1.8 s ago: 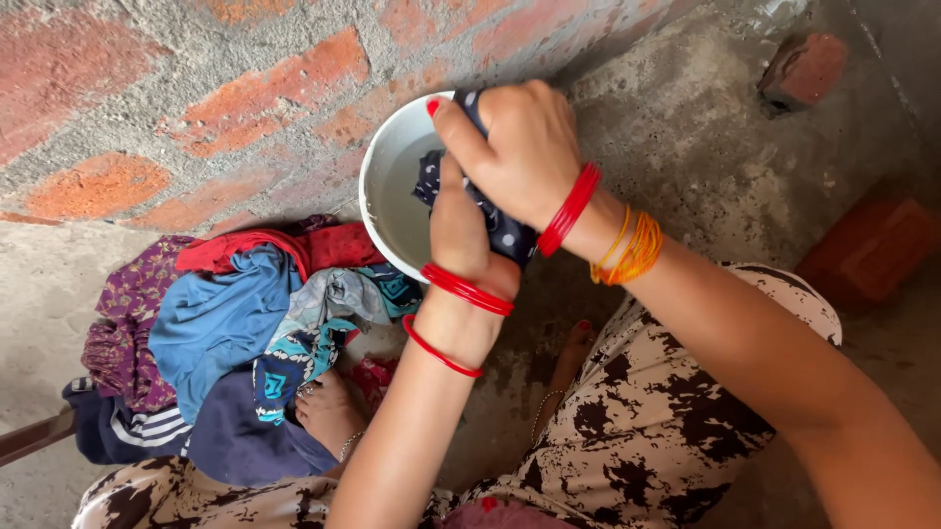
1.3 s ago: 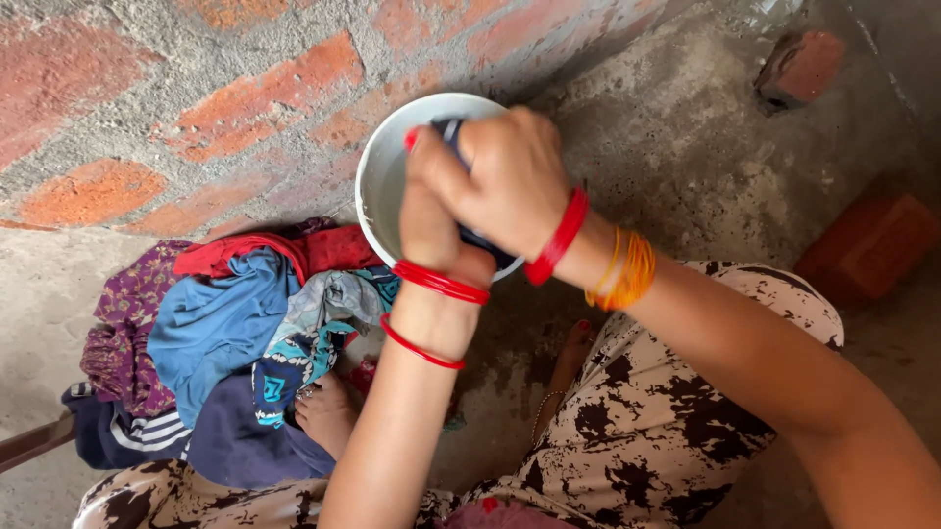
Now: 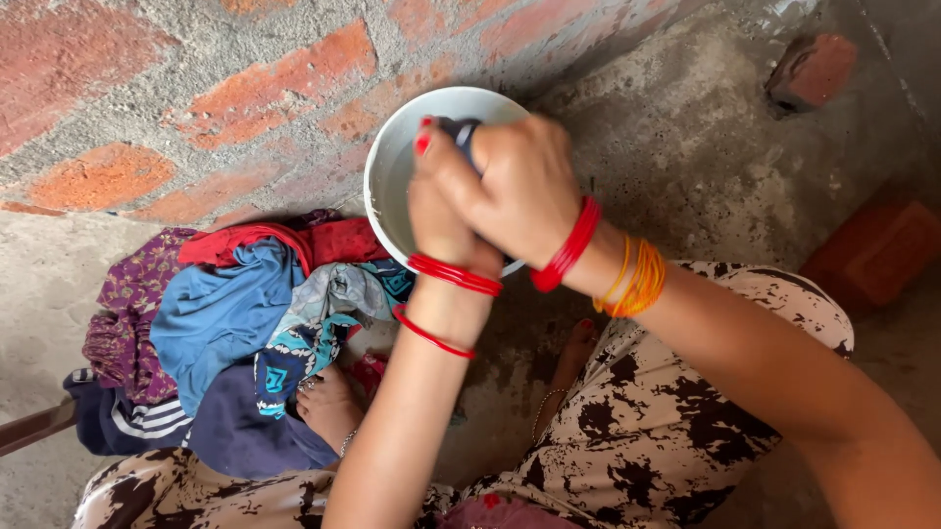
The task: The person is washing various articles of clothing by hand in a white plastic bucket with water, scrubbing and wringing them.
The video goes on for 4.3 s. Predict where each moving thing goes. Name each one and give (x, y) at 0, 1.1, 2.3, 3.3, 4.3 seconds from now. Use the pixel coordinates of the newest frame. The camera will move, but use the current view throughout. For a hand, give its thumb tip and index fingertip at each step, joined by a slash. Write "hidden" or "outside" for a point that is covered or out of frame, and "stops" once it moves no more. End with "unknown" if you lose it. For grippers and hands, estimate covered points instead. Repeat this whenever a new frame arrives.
navy polka-dot garment: (460, 144) (494, 136) (502, 160) (487, 134) (493, 196)
left hand: (424, 129)/(463, 127) (425, 153)/(427, 128) (473, 232)/(463, 192) (439, 128)/(427, 101) (446, 160)/(455, 154)
right hand: (430, 145)/(473, 186) (516, 129)/(521, 114) (581, 64)/(536, 57) (528, 52)/(499, 36) (525, 127)/(503, 119)

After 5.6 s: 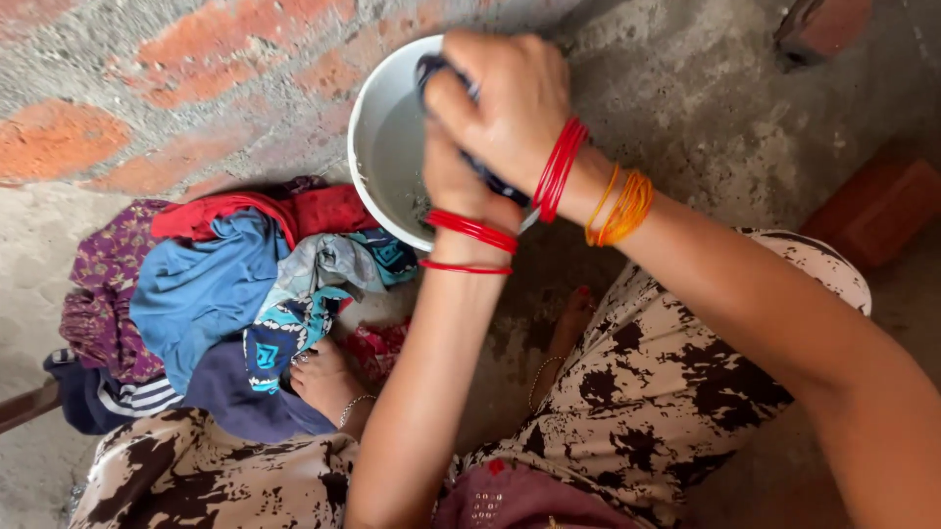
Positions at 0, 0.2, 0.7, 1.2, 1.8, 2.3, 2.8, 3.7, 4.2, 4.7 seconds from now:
navy polka-dot garment: (468, 140) (412, 148) (415, 166) (422, 147) (484, 163) (466, 165) (438, 146) (418, 149) (423, 149) (441, 168)
left hand: (429, 101)/(462, 92) (392, 91)/(436, 95) (403, 103)/(437, 120) (408, 94)/(453, 104) (439, 113)/(477, 102) (441, 116)/(474, 110) (424, 102)/(466, 109) (401, 99)/(440, 113) (424, 93)/(458, 100) (430, 95)/(456, 109)
right hand: (432, 77)/(456, 91) (414, 133)/(441, 139) (416, 154)/(444, 160) (418, 122)/(446, 125) (444, 78)/(475, 97) (446, 98)/(475, 111) (435, 117)/(464, 134) (420, 136)/(450, 141) (427, 129)/(463, 142) (425, 124)/(457, 133)

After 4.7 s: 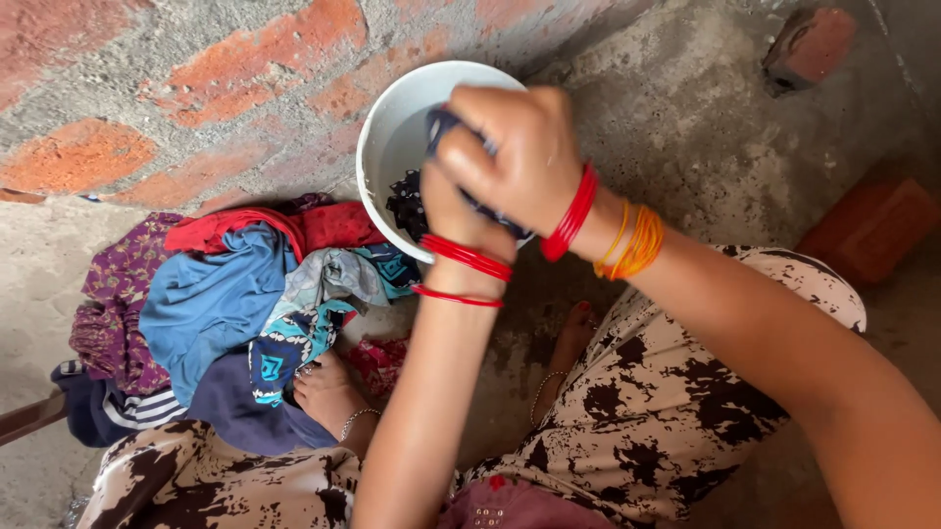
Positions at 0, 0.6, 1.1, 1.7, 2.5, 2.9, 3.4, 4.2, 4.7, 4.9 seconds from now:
navy polka-dot garment: (453, 176) (478, 186) (447, 161) (425, 160) (437, 174) (439, 175) (431, 176) (448, 167) (446, 175) (476, 190)
left hand: (444, 107)/(468, 121) (440, 112)/(472, 114) (435, 125)/(463, 126) (415, 125)/(450, 129) (423, 124)/(453, 135) (427, 119)/(456, 124) (424, 120)/(459, 131) (441, 134)/(471, 125) (444, 136)/(472, 128) (468, 125)/(502, 121)
right hand: (441, 133)/(471, 142) (454, 102)/(484, 119) (458, 127)/(471, 136) (442, 145)/(461, 153) (438, 157)/(479, 162) (449, 135)/(480, 155) (435, 162)/(472, 172) (454, 129)/(477, 144) (452, 137)/(483, 159) (457, 113)/(485, 136)

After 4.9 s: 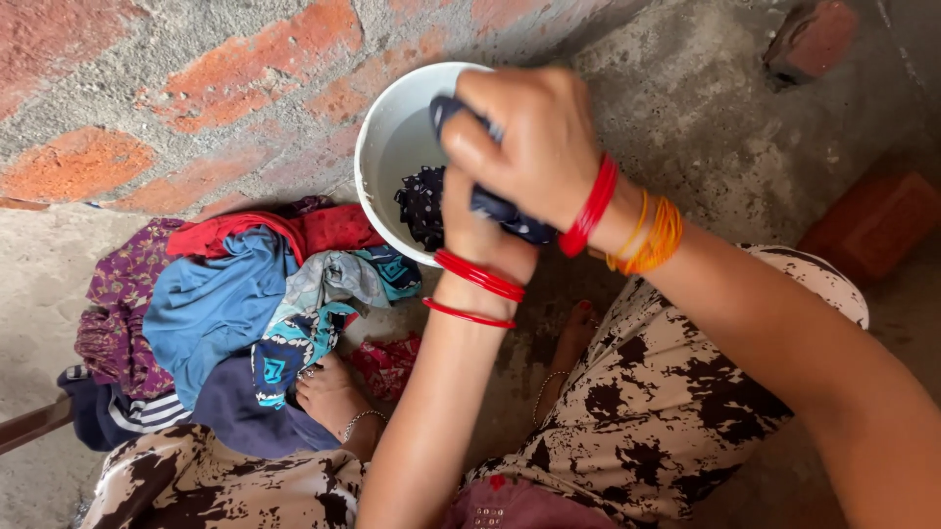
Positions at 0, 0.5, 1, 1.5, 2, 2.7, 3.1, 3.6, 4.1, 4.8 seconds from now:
navy polka-dot garment: (473, 191) (487, 183) (518, 105) (418, 88) (443, 148) (471, 179) (489, 149) (479, 151) (467, 174) (478, 174)
left hand: (464, 126)/(498, 121) (456, 120)/(500, 106) outside outside (445, 177)/(436, 160) (480, 211)/(449, 156) (469, 144)/(449, 121) (465, 151)/(435, 123) (465, 225)/(456, 193) (471, 170)/(459, 168)
right hand: (451, 114)/(481, 137) (456, 102)/(491, 110) outside (481, 186)/(478, 149) (483, 157)/(472, 128) (488, 172)/(473, 160) (516, 137)/(512, 92) (500, 119)/(489, 88) (496, 199)/(473, 180) (486, 163)/(482, 158)

